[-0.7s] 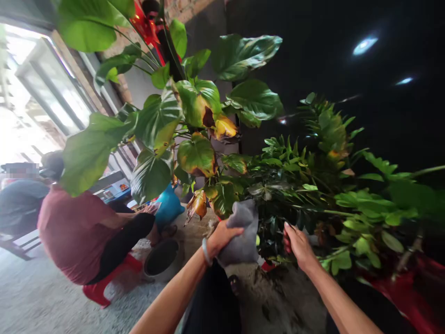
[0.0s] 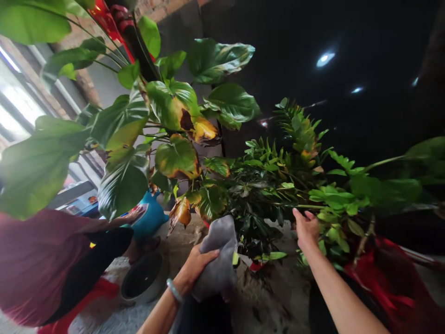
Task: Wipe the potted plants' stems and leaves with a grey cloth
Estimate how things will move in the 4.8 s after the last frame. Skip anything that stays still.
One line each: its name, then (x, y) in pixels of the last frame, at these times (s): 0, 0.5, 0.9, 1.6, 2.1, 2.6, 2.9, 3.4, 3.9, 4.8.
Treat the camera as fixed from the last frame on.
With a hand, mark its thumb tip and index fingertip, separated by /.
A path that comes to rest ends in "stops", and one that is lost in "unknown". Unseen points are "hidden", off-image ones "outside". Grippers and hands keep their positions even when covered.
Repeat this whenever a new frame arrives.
grey cloth: (218, 258) (259, 244) (260, 194) (270, 255) (273, 230) (271, 222) (271, 216) (273, 211) (269, 226) (228, 257)
left hand: (225, 254)/(221, 252) (262, 243)/(262, 237) (261, 202)/(262, 196) (275, 246)/(274, 241) (277, 234)/(274, 227) (275, 230)/(271, 223) (272, 221)/(271, 212) (272, 215)/(273, 204) (268, 224)/(270, 215) (228, 246)/(230, 242)
right hand: (290, 208)/(288, 210) (279, 221)/(285, 227) (282, 227)/(289, 230) (283, 226)/(287, 229) (285, 223)/(288, 226) (284, 221)/(291, 228) (285, 222)/(289, 226) (284, 221)/(288, 226) (285, 222)/(289, 226) (245, 217)/(247, 222)

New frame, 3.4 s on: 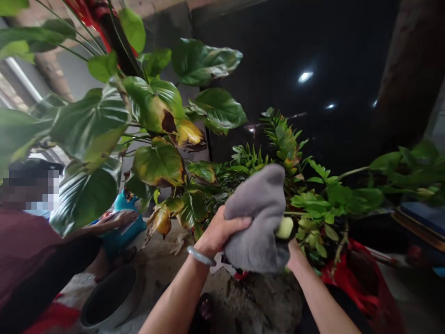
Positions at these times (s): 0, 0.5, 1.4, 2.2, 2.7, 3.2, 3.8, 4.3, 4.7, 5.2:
grey cloth: (257, 221) (253, 236) (209, 272) (187, 202) (191, 199) (193, 206) (199, 204) (196, 199) (195, 276) (205, 299)
left hand: (255, 225)/(257, 213) (252, 235)/(254, 224) (210, 259)/(212, 254) (191, 206)/(188, 202) (193, 206)/(191, 203) (195, 212)/(193, 206) (202, 213)/(199, 210) (198, 207)/(196, 203) (196, 266)/(201, 256) (210, 287)/(213, 282)
right hand: (268, 228)/(272, 234) (269, 229)/(273, 234) (230, 225)/(232, 230) (241, 230)/(237, 232) (239, 232)/(236, 235) (241, 234)/(238, 238) (240, 235)/(238, 239) (240, 235)/(238, 240) (241, 239)/(239, 243) (248, 236)/(249, 238)

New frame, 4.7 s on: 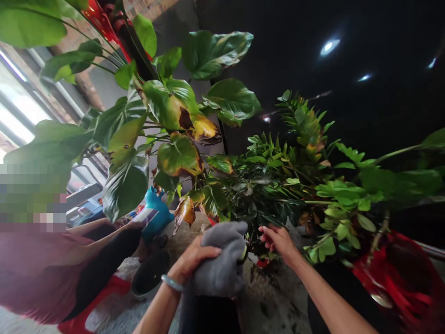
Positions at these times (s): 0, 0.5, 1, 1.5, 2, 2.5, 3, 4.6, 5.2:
grey cloth: (220, 259) (230, 279) (251, 198) (275, 197) (272, 224) (277, 247) (270, 252) hidden (219, 233)
left hand: (220, 250)/(224, 242) (234, 269)/(236, 265) (249, 202)/(252, 190) (275, 206)/(273, 195) (274, 226)/(273, 215) (276, 248)/(278, 238) (272, 251)/(274, 242) unknown
right hand: (261, 228)/(259, 232) (269, 225)/(269, 227) (289, 209)/(292, 214) (295, 214)/(298, 220) (293, 217)/(298, 221) (293, 217)/(298, 221) (293, 217)/(296, 221) (292, 225)/(294, 220) (262, 216)/(258, 222)

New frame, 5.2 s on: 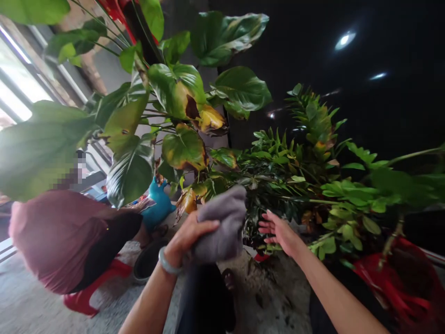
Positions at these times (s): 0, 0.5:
grey cloth: (220, 225) (210, 233)
left hand: (221, 223)/(227, 213) (209, 228)/(215, 217)
right hand: (264, 212)/(259, 218) (252, 224)/(256, 220)

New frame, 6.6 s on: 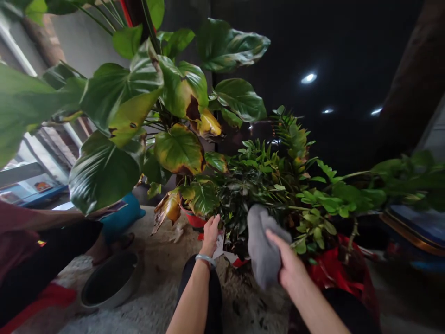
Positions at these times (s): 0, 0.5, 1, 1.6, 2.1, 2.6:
grey cloth: (264, 246) (277, 225) (274, 214) (309, 278) (298, 300) (286, 283)
left hand: (221, 213)/(220, 218) (220, 213)/(217, 218) (220, 214)/(217, 219) (251, 251)/(247, 242) (282, 260)/(272, 255) (277, 243)/(268, 242)
right hand: (268, 229)/(267, 231) (278, 220)/(278, 222) (272, 216)/(276, 215) (319, 271)/(313, 268) (309, 301)/(295, 288) (292, 288)/(285, 254)

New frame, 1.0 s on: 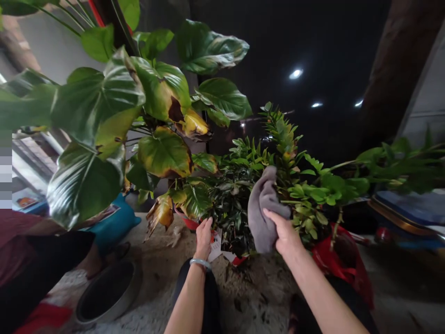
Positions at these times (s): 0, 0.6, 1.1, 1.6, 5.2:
grey cloth: (266, 212) (302, 272) (293, 295) (280, 279) (196, 207)
left hand: (214, 216)/(212, 221) (244, 252)/(241, 242) (275, 257)/(266, 253) (269, 240)/(262, 240) unknown
right hand: (264, 214)/(268, 213) (310, 264)/(306, 261) (302, 295)/(291, 283) (286, 283)/(279, 250) (206, 212)/(211, 200)

